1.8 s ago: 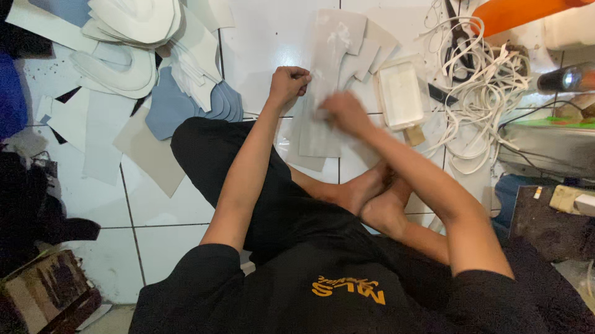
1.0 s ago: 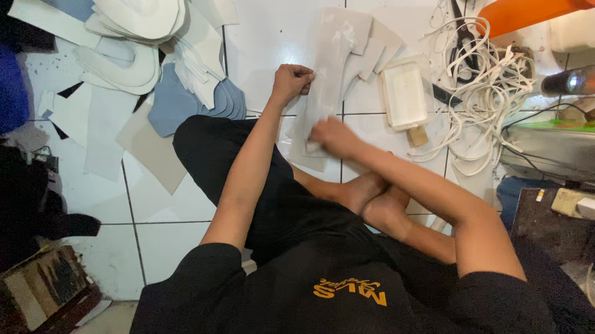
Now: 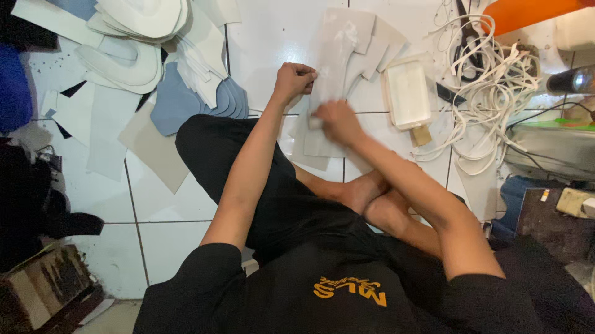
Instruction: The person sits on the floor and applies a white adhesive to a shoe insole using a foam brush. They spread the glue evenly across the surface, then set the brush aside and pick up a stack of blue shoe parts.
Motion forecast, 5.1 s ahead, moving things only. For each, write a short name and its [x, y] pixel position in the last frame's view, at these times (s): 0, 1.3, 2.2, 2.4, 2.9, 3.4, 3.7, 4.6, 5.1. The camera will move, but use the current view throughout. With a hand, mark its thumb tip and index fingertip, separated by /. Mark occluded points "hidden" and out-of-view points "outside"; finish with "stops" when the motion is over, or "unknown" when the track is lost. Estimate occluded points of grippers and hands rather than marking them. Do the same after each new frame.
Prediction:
folded foam glue applicator: [316, 121] [326, 130] [330, 89] [350, 31] [346, 69] [362, 19] [374, 8] [322, 157] [334, 113]
long pale shoe panel: [332, 82] [331, 84] [329, 98] [331, 86] stops
right hand: [327, 125]/[313, 120] [333, 125]/[327, 126] [340, 92]/[334, 85] [358, 38]/[349, 31] [352, 76]/[348, 69] [367, 21]/[368, 19] [374, 16]/[371, 10] [329, 153]/[321, 149] [344, 113]/[341, 110]

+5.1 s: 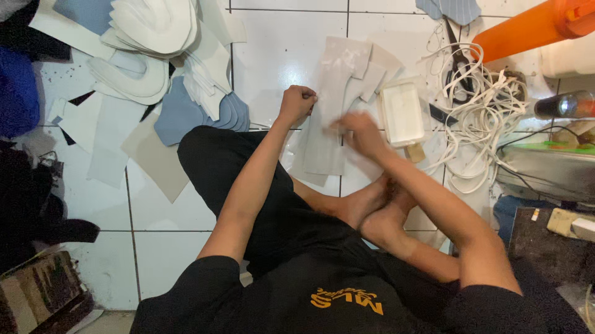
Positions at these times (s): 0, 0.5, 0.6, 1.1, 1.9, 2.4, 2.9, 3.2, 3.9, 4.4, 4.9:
folded foam glue applicator: [331, 130] [350, 28] [360, 36] [390, 106] [428, 109] [410, 106] [425, 119] [408, 144] [412, 143] stops
long pale shoe panel: [331, 104] [331, 103] [329, 100] [320, 59] hidden hidden hidden hidden hidden hidden hidden
long pale shoe panel: [368, 82] [368, 82] [368, 82] [368, 82] [368, 82] [343, 120] [337, 117] [333, 117] [323, 98] stops
long pale shoe panel: [389, 62] [389, 62] [389, 62] [389, 62] [389, 62] [389, 62] [389, 62] [389, 62] [360, 43] stops
left hand: [316, 101]/[317, 98] [314, 99]/[316, 98] [314, 98]/[316, 97] [299, 34]/[301, 27] [317, 104]/[298, 87] [335, 132]/[316, 108] [326, 113]/[315, 110] [325, 115]/[312, 104] [317, 102]/[305, 91] [313, 94]/[307, 88] [311, 88]/[307, 87]
right hand: [341, 130]/[338, 128] [352, 42]/[356, 36] [363, 40]/[366, 39] [385, 108]/[388, 104] [422, 112]/[436, 106] [406, 110]/[415, 108] [418, 121]/[428, 121] [405, 147]/[410, 141] [412, 145]/[417, 141] stops

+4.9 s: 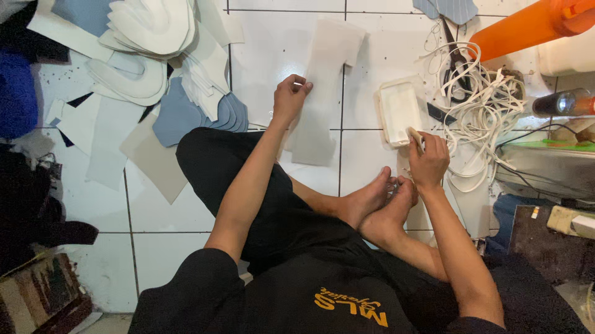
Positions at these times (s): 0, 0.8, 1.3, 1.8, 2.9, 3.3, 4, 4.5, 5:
folded foam glue applicator: [416, 139] [376, 89] [333, 36] [321, 94] [325, 36] [329, 20] [343, 53] [322, 79] [309, 97]
long pale shoe panel: [320, 93] [312, 96] [310, 90] [310, 94] [310, 88] [311, 89] [312, 92] [312, 73] [316, 70]
left hand: [309, 85]/[305, 84] [299, 99]/[297, 93] [297, 100]/[297, 95] [296, 101]/[297, 94] [297, 99]/[298, 96] [296, 100]/[298, 96] [295, 100]/[296, 96] [300, 80]/[299, 76] [302, 81]/[301, 77]
right hand: [411, 138]/[418, 135] [369, 94]/[374, 83] [328, 43]/[333, 40] [324, 97]/[324, 95] [332, 42]/[325, 40] [324, 24]/[326, 21] [348, 57]/[347, 48] [327, 84]/[323, 76] [310, 107]/[305, 100]

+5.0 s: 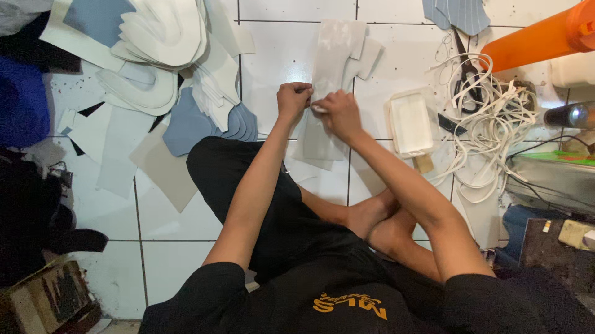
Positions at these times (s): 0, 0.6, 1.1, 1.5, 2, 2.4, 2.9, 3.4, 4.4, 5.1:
folded foam glue applicator: [319, 109] [326, 144] [327, 83] [322, 73] [367, 23] [354, 20] [316, 161] [319, 120] [354, 12] [357, 50]
long pale shoe panel: [327, 83] [327, 91] [323, 99] [324, 97] [327, 93] [327, 89] [328, 97] [329, 93] [329, 96] [328, 100]
right hand: [320, 119]/[314, 112] [330, 149]/[322, 141] [326, 89]/[324, 80] [334, 75]/[328, 73] [368, 31]/[364, 25] [361, 29]/[358, 25] [320, 162]/[314, 156] [325, 128]/[316, 120] [357, 21]/[354, 16] [361, 55]/[361, 53]

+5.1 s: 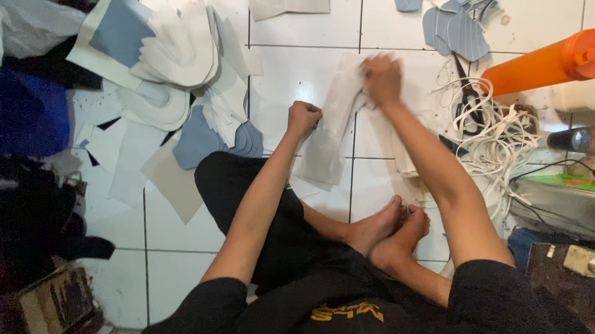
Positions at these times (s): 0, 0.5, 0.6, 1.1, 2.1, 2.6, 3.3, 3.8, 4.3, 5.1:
folded foam glue applicator: [363, 71] [324, 140] [320, 136] [327, 196] [375, 170] [381, 159] [403, 127] [405, 139] [412, 135] [427, 120]
long pale shoe panel: [335, 117] [338, 111] [338, 112] [337, 116] [348, 65] hidden hidden hidden hidden hidden
left hand: [318, 114]/[320, 112] [320, 116]/[321, 112] [321, 117]/[322, 113] [320, 114]/[321, 111] [335, 43]/[340, 34] unknown
right hand: [367, 75]/[367, 74] [331, 148]/[322, 140] [326, 146]/[320, 143] [332, 195]/[324, 189] [372, 172]/[369, 166] [379, 163]/[377, 155] [399, 123]/[405, 122] [406, 145]/[421, 131] [431, 132]/[426, 142] [444, 131]/[446, 127]

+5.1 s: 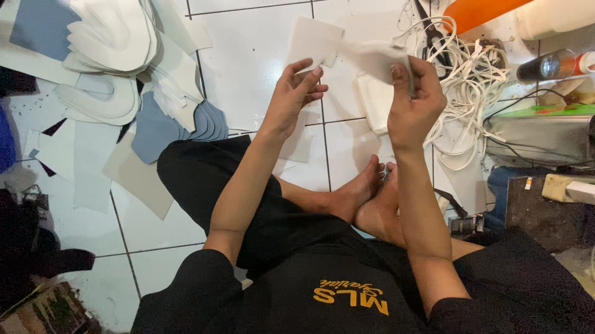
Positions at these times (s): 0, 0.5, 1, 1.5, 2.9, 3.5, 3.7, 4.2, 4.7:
folded foam glue applicator: [377, 59] [334, 81] [342, 95] [334, 76] [340, 82] [343, 84] [339, 83] [337, 86] [335, 78]
left hand: [320, 70]/[317, 61] [323, 91]/[324, 80] [317, 73]/[331, 81] [319, 78]/[330, 82] [328, 84]/[331, 83] [326, 83]/[333, 81] [330, 87]/[334, 81] [331, 93]/[332, 80] [325, 82]/[320, 81]
right hand: [395, 68]/[397, 65] [345, 113]/[355, 84] [342, 94]/[334, 93] [332, 101]/[336, 96] [344, 94]/[370, 69] [342, 91]/[357, 66] [339, 93]/[344, 72] [344, 92]/[352, 88] [331, 82]/[366, 52]

